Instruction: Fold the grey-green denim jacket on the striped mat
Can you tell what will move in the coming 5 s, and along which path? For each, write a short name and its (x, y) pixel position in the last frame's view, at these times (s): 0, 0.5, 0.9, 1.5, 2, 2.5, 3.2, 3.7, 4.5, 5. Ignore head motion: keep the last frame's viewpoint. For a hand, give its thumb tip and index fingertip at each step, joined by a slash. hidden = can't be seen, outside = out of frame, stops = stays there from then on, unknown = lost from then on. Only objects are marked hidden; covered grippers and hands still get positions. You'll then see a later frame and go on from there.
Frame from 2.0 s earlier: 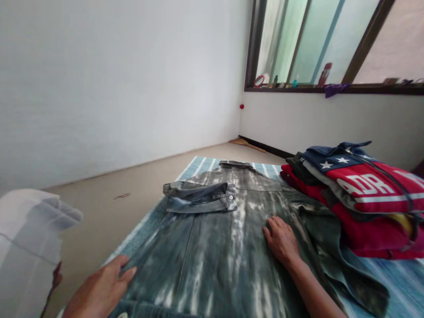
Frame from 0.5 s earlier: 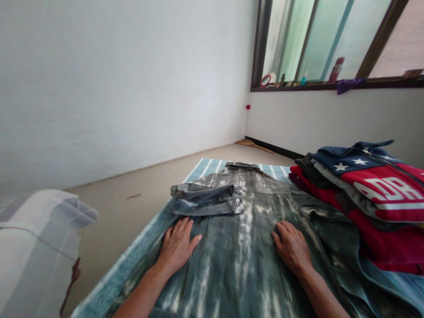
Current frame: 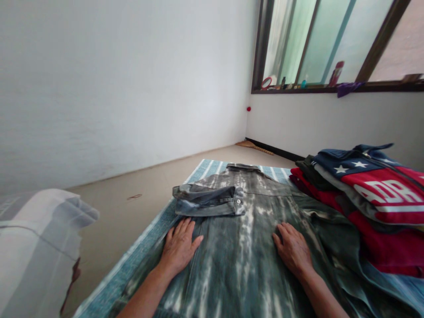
grey-green denim jacket: (242, 238) (242, 238) (242, 238) (242, 238) (242, 238) (242, 238) (236, 216) (238, 212) stops
left hand: (198, 236)/(193, 223) (198, 236)/(194, 223) (198, 236)/(195, 223) (197, 236)/(194, 224) (197, 237)/(194, 224) (196, 237)/(194, 225) (188, 178)/(186, 181) (201, 179)/(199, 181) (215, 190)/(213, 186) (204, 170)/(204, 168)

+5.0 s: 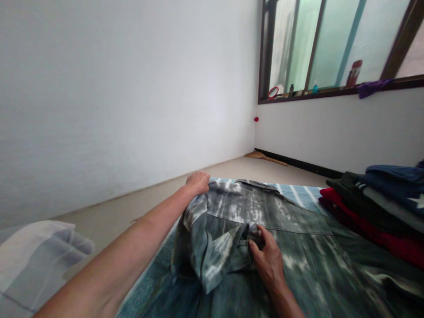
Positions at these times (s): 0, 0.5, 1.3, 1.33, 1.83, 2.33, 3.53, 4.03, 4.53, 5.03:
grey-green denim jacket: (260, 258) (258, 259) (258, 256) (259, 256) (262, 254) (262, 256) (268, 254) stops
left hand: (211, 196)/(211, 192) (199, 197)/(194, 199) (240, 212)/(237, 201) (240, 212)/(237, 201) (248, 205)/(244, 195) (243, 199)/(241, 194) (237, 213)/(245, 212) (235, 183)/(236, 178) (252, 202)/(249, 195) (266, 207)/(258, 197)
right hand: (253, 240)/(257, 226) (251, 238)/(255, 224) (225, 272)/(227, 266) (224, 274)/(226, 268) (222, 275)/(226, 267) (223, 272)/(232, 269) (217, 274)/(221, 266) (221, 272)/(228, 270) (221, 272)/(226, 268) (221, 275)/(220, 260)

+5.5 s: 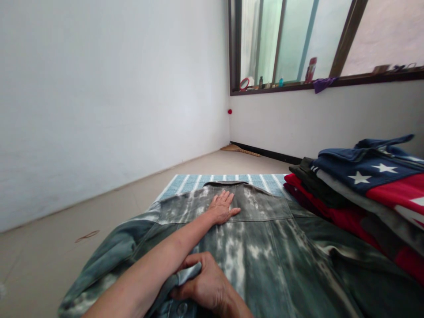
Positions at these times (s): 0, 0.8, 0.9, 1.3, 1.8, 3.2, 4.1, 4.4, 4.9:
right hand: (172, 305)/(172, 282) (175, 305)/(175, 284) (174, 305)/(174, 284) (172, 305)/(173, 286) (167, 303)/(172, 286) (170, 303)/(177, 290) (171, 302)/(176, 288) (172, 303)/(175, 286) (173, 306)/(174, 286)

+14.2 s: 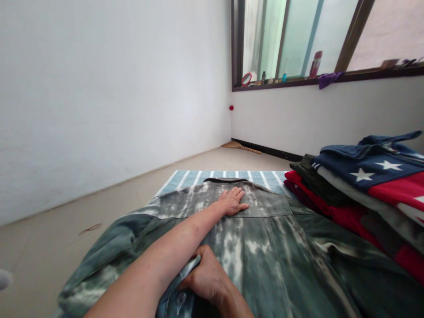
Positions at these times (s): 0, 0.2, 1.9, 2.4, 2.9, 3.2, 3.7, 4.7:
grey-green denim jacket: (235, 250) (235, 249) (219, 271) (215, 276) (216, 270) (218, 269) (215, 267) (216, 261)
right hand: (169, 292)/(173, 275) (167, 296)/(168, 269) (169, 290)/(171, 288) (181, 262)/(180, 263) (168, 288)/(171, 291) (166, 290)/(172, 292) (165, 289)/(171, 292) (165, 283)/(171, 288)

